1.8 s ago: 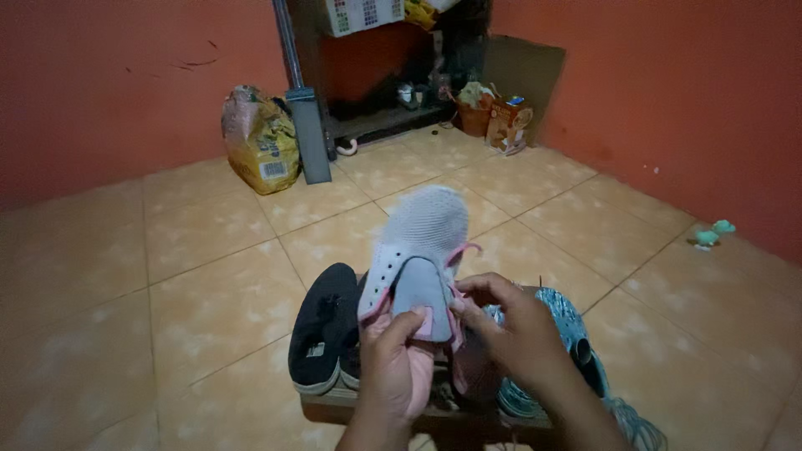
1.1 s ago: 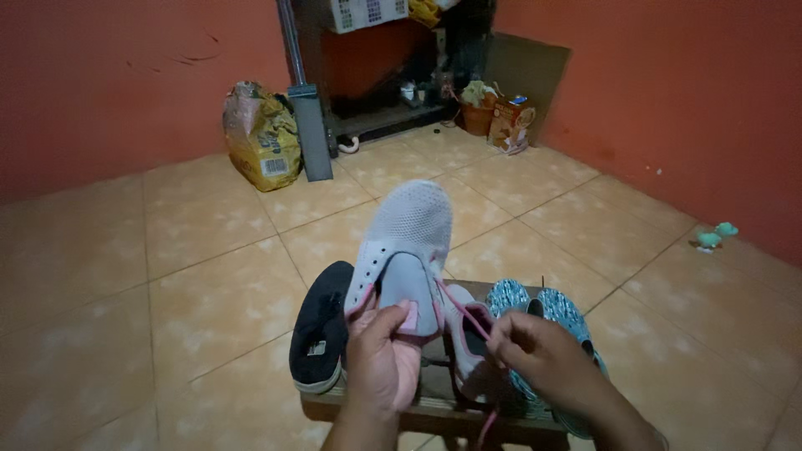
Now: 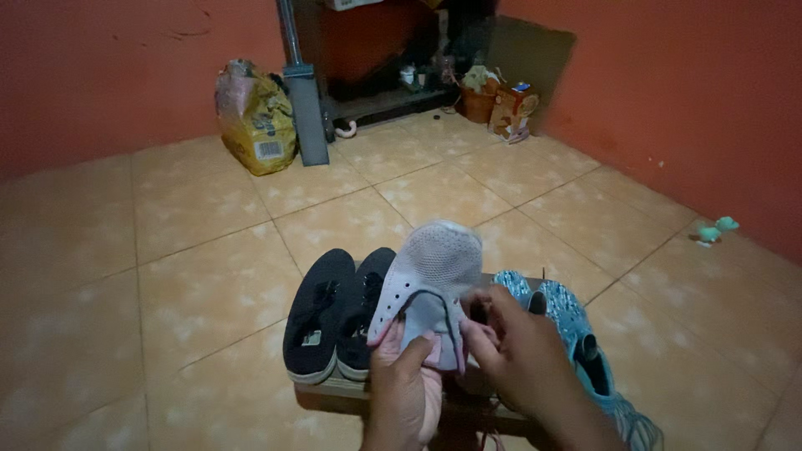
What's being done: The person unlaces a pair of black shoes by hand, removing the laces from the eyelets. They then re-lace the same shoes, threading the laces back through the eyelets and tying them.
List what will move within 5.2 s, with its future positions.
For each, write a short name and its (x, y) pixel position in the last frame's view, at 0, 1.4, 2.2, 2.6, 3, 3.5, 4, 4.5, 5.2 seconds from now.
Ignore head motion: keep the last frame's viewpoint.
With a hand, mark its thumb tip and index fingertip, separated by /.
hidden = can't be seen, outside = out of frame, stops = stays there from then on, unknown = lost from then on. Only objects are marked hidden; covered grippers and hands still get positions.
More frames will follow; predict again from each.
grey and pink sneaker: (426, 303) (409, 310) (436, 395) stops
pink shoelace: (474, 319) (499, 330) (455, 297) (437, 277) (491, 290) (489, 266) (495, 309) (487, 271) (524, 348)
left hand: (431, 334)/(418, 296) (422, 332)/(405, 293) (398, 267)/(407, 264) (264, 243)/(274, 241) (449, 285)/(457, 280) (367, 260)/(371, 271) (492, 296)/(494, 305) (361, 259)/(367, 270) (440, 261)/(444, 262)
right hand: (469, 332)/(473, 314) (511, 318)/(501, 305) (482, 310)/(477, 312) (584, 304)/(578, 302) (526, 294)/(536, 291) (613, 275)/(608, 275) (508, 285)/(500, 284) (639, 281)/(630, 284) (593, 274)/(607, 268)

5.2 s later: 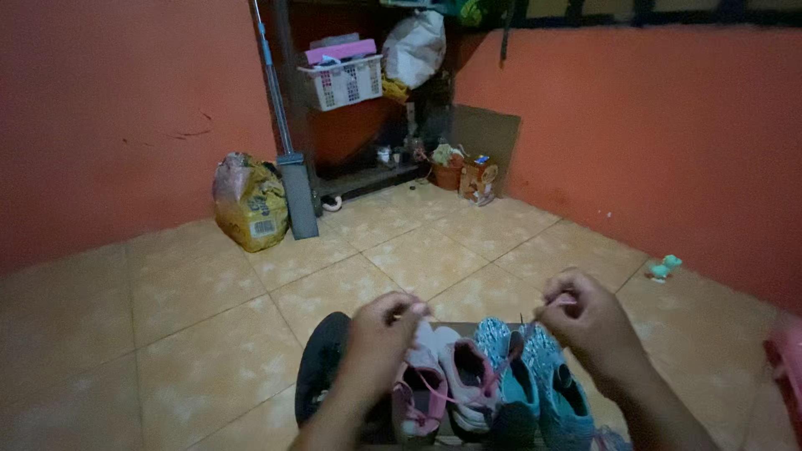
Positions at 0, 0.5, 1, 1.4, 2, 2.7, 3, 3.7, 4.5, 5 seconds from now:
pink shoelace: (495, 376) (485, 345) (452, 349) (451, 335) (495, 386) (522, 363) (532, 347) (485, 369) (518, 385) (493, 402)
left hand: (422, 309)/(426, 311) (486, 338)/(489, 344) (373, 300)/(378, 294) (321, 295)/(321, 287) (438, 330)/(440, 326) (523, 362)/(526, 348) (531, 360)/(533, 348) (430, 331)/(435, 338) (513, 432)/(501, 367) (452, 361)/(480, 378)
right hand: (540, 311)/(551, 306) (517, 336)/(518, 305) (513, 391)/(503, 388) (569, 368)/(565, 373) (556, 358)/(549, 351) (532, 360)/(528, 356) (549, 351)/(556, 313) (544, 389)/(527, 389) (541, 404)/(532, 394) (513, 423)/(520, 417)

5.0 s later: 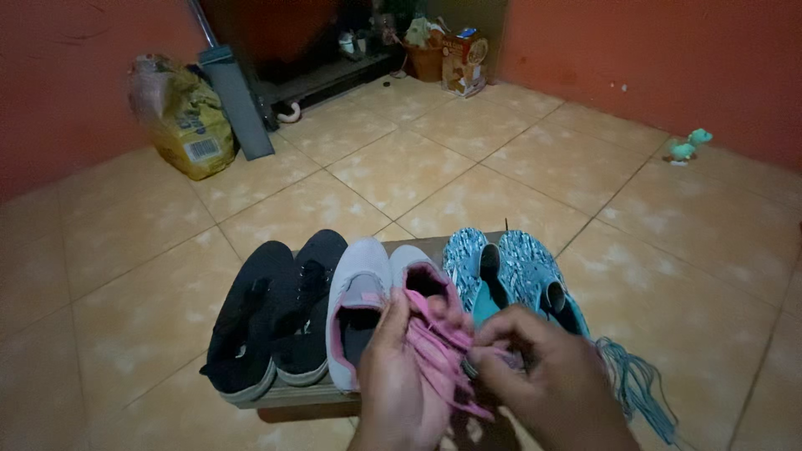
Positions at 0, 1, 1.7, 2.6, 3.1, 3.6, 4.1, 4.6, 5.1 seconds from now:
pink shoelace: (439, 351) (513, 293) (600, 350) (591, 400) stops
black sneaker: (307, 307) (307, 307) (307, 307) (307, 307) (307, 307) (307, 307) (307, 307) (307, 307) (289, 291)
left hand: (389, 291)/(429, 312) (434, 251)/(475, 249) (444, 286)/(487, 273) (518, 285)/(552, 278) (449, 282)/(485, 265) (311, 326)/(324, 301) (288, 385)/(284, 347) (254, 371)/(258, 363) (241, 377)/(232, 390)
right hand: (482, 360)/(491, 350) (581, 319)/(571, 308) (619, 354)/(619, 349) (621, 318)/(631, 317) (596, 247)/(602, 230) (393, 332)/(399, 304) (342, 409)/(337, 342) (332, 356)/(330, 336) (288, 319)/(295, 308)

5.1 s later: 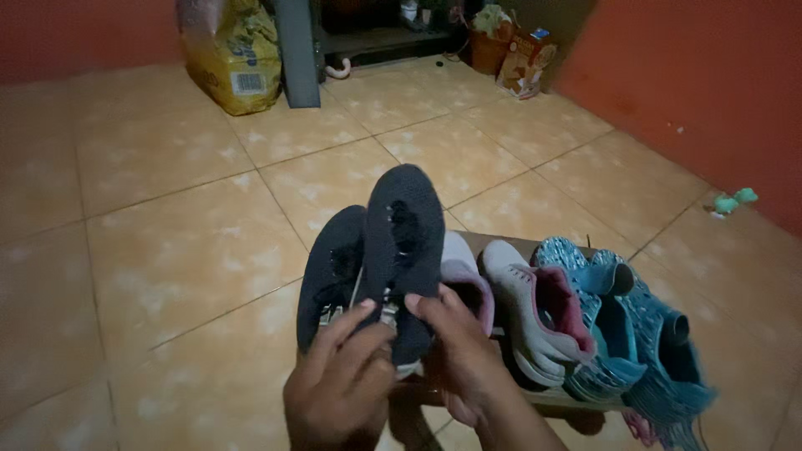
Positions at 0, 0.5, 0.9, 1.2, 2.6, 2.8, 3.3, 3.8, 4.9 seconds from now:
black sneaker: (401, 266) (477, 240) (405, 309) (412, 303) (401, 297) (389, 286) (401, 292) (429, 299) (431, 264)
left hand: (387, 354)/(381, 367) (414, 352)/(405, 311) (371, 321)/(370, 309) (374, 328)/(373, 305) (399, 360)/(475, 333) (352, 380)/(414, 328) (416, 355)/(435, 327) (495, 379)/(480, 342) (340, 321)/(419, 282)
right hand: (419, 298)/(408, 285) (476, 330)/(522, 273) (461, 331)/(468, 306) (432, 361)/(422, 336) (467, 293)/(469, 285) (466, 299)/(464, 291) (484, 288)/(483, 285) (493, 282)/(489, 276) (460, 316)/(467, 302)

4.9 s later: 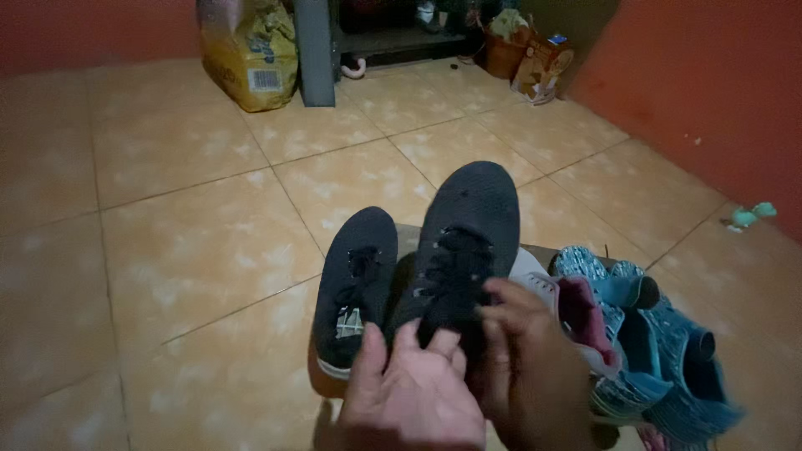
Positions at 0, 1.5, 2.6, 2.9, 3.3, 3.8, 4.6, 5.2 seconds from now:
black sneaker: (457, 269) (442, 262) (447, 271) (459, 270) (441, 274) (440, 270) (426, 275) (447, 266)
left hand: (367, 325)/(445, 287) (411, 338)/(434, 300) (445, 362)/(438, 342) (453, 368)/(451, 341) (452, 357)/(463, 330) (427, 350)/(435, 314) (369, 325)/(415, 293) (410, 348)/(448, 330)
right hand: (491, 324)/(497, 310) (565, 305)/(555, 291) (602, 298)/(593, 296) (587, 296)/(598, 274) (481, 341)/(501, 340) (534, 339)/(540, 320) (443, 355)/(445, 314) (410, 330)/(405, 297)

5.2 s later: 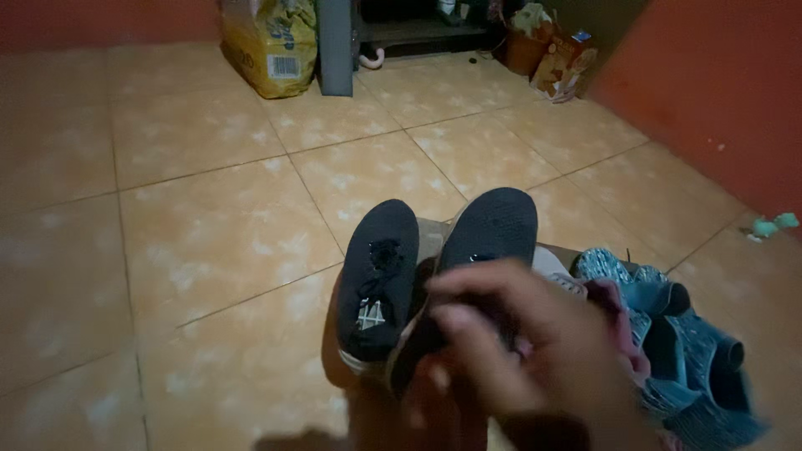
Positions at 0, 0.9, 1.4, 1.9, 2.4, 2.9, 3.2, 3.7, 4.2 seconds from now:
black sneaker: (476, 257) (488, 280) (503, 281) (487, 281) (513, 282) (492, 293) (499, 293) (506, 302) (501, 302)
left hand: (436, 338)/(473, 322) (451, 347)/(469, 339) (469, 345)/(482, 353) (464, 347)/(466, 353) (486, 359)/(480, 343) (489, 362)/(479, 338) (485, 367)/(482, 353) (476, 357)/(486, 354) (468, 350)/(488, 360)
right hand: (453, 320)/(447, 286) (485, 344)/(492, 319) (521, 320)/(530, 319) (521, 328)/(531, 321) (553, 310)/(551, 312) (537, 361)/(513, 338) (490, 362)/(492, 342) (527, 321)/(531, 321) (497, 337)/(493, 326)

